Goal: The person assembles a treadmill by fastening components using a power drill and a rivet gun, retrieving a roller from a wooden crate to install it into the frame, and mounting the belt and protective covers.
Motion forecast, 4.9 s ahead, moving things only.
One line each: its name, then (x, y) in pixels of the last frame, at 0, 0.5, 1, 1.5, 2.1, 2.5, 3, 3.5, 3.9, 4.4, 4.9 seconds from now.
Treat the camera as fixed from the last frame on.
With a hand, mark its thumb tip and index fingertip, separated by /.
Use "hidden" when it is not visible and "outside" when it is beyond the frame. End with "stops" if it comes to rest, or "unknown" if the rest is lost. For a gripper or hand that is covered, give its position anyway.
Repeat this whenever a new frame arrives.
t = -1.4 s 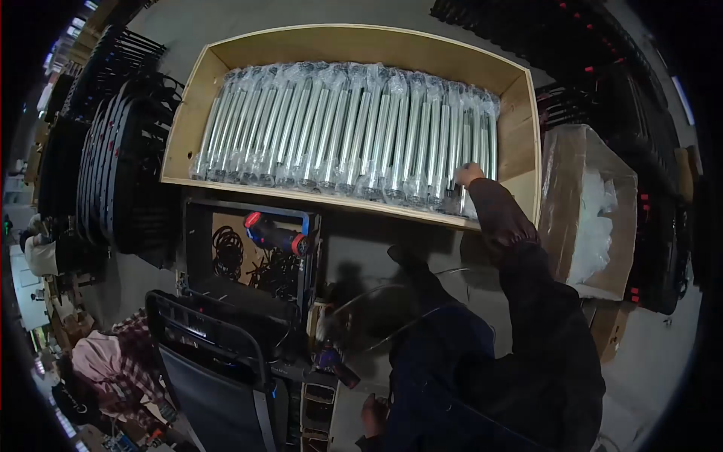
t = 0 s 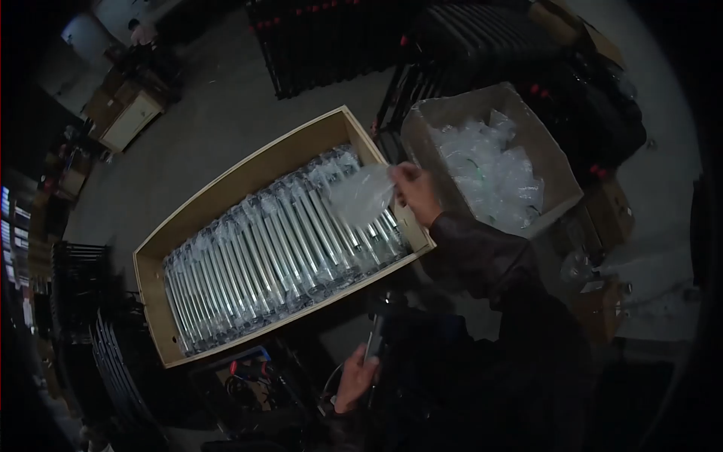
steel roller with black pulley: (373, 337) (368, 396) outside outside (306, 446) (329, 451) outside outside outside outside outside
small black rubber drive belt: hidden hidden (221, 419) (227, 399) outside outside outside outside hidden hidden hidden
left hand: (374, 354)/(383, 348) (376, 422)/(383, 410) outside/(308, 447) outside outside outside outside outside outside outside outside
right hand: (391, 172)/(390, 179) (345, 356)/(334, 348) (241, 416)/(244, 413) (230, 387)/(227, 386) outside outside outside outside/(185, 443) outside outside outside

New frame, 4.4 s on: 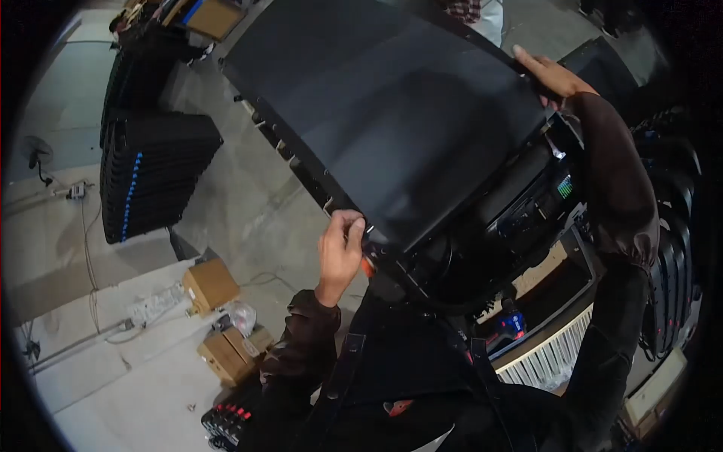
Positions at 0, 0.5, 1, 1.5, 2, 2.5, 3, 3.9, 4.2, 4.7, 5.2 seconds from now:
steel roller with black pulley: (531, 81) (524, 73) (562, 130) (566, 125) (565, 129) (568, 131) (579, 150) (571, 153) (571, 153) (421, 271) (428, 269)
black bolt: hidden hidden hidden hidden hidden hidden hidden (394, 320) (375, 318) (443, 289) (448, 293)
left hand: (362, 223)/(360, 219) (369, 235)/(364, 229) (414, 289)/(409, 281) (420, 280)/(415, 277) (413, 278)/(406, 269) (420, 274)/(414, 270) (414, 281)/(413, 271) (391, 323)/(400, 319) (371, 313)/(374, 311) (421, 271)/(438, 280) (429, 272)/(442, 283)
right hand: (515, 48)/(521, 70) (535, 70)/(545, 101) (576, 136)/(577, 156) (583, 132)/(580, 147) (580, 140)/(577, 147) (576, 150)/(589, 150) (470, 269)/(477, 271) (386, 324)/(382, 319) (374, 330)/(381, 323) (440, 302)/(447, 302) (445, 310)/(448, 306)

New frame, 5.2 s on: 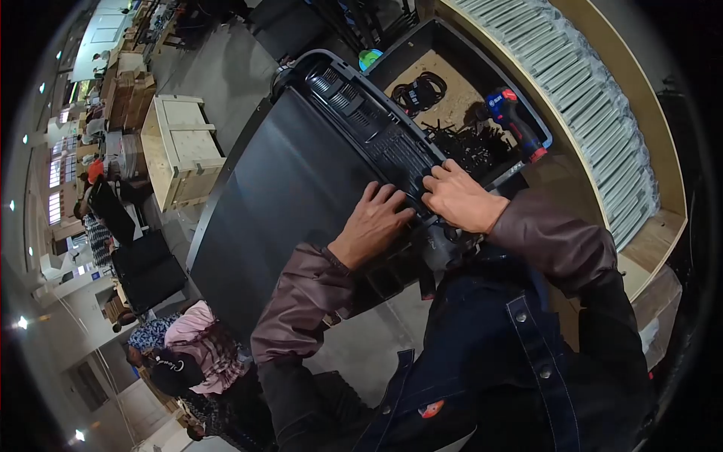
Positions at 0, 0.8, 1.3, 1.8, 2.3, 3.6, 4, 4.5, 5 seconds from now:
blue cordless drill with long bit: (509, 115) (509, 115) (509, 115) (509, 115) (509, 115) (553, 149) (531, 165) (526, 147) (532, 163)
steel roller with black pulley: (411, 219) (402, 218) (396, 220) (397, 219) (401, 214) hidden hidden hidden (417, 232)
left hand: (398, 223)/(411, 209) (405, 228)/(409, 216) (402, 231)/(408, 221) (408, 228)/(408, 221) (397, 223)/(399, 216) (401, 223)/(402, 219) (400, 223)/(403, 218) (398, 222)/(405, 221) (408, 253)/(416, 228)
right hand: (440, 206)/(436, 203) (431, 215)/(430, 213) (433, 215)/(429, 213) (433, 217)/(425, 211) (433, 214)/(430, 212) (551, 180)/(541, 156) (533, 195)/(519, 171) (527, 180)/(518, 164) (529, 195)/(522, 175)

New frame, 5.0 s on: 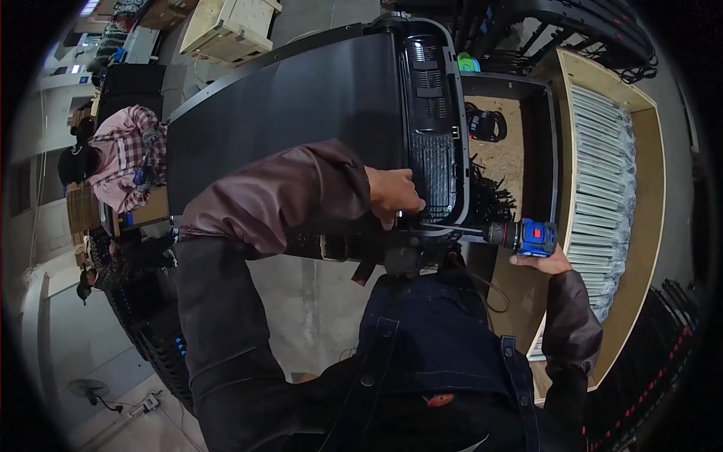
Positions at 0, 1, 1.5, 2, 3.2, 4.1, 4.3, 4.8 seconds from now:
blue cordless drill with long bit: (534, 240) (522, 253) (527, 255) (528, 251) (573, 242) (544, 228) (546, 248) (543, 231)
steel roller with black pulley: (401, 216) (390, 229) (388, 230) (391, 230) (373, 38) (381, 35) stops
left hand: (383, 225)/(404, 210) (376, 236)/(392, 223) (373, 236)/(391, 225) (378, 238)/(395, 227) (409, 240)/(404, 232) (372, 50)/(372, 32) (366, 50)/(371, 32) (372, 45)/(367, 31)
right hand: (512, 260)/(518, 242) (503, 275)/(495, 265) (505, 270)/(502, 274) (507, 268)/(506, 255) (549, 264)/(557, 236) (529, 218)/(542, 211) (535, 239)/(546, 234) (528, 213)/(534, 212)

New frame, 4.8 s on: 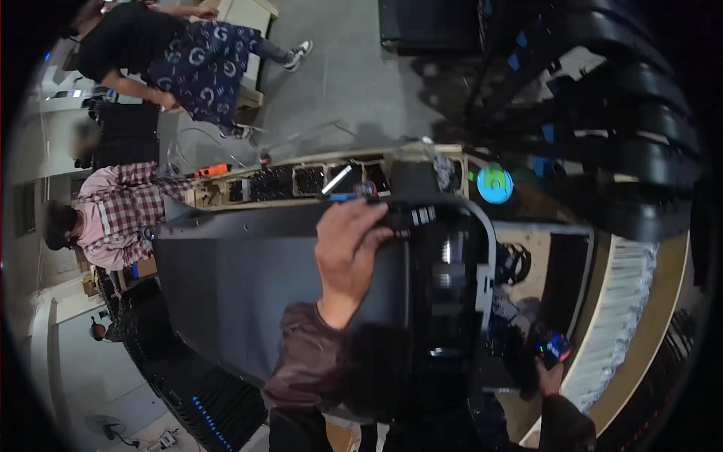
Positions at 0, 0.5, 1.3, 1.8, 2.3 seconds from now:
left hand: (385, 232)/(379, 208) (380, 257)/(370, 220) (372, 417)/(372, 410) (401, 410)/(408, 408) (394, 418)/(391, 419)
right hand: (536, 360)/(544, 353) (533, 375)/(540, 366) (395, 401)/(415, 385) (415, 421)/(423, 410) (425, 425)/(434, 413)

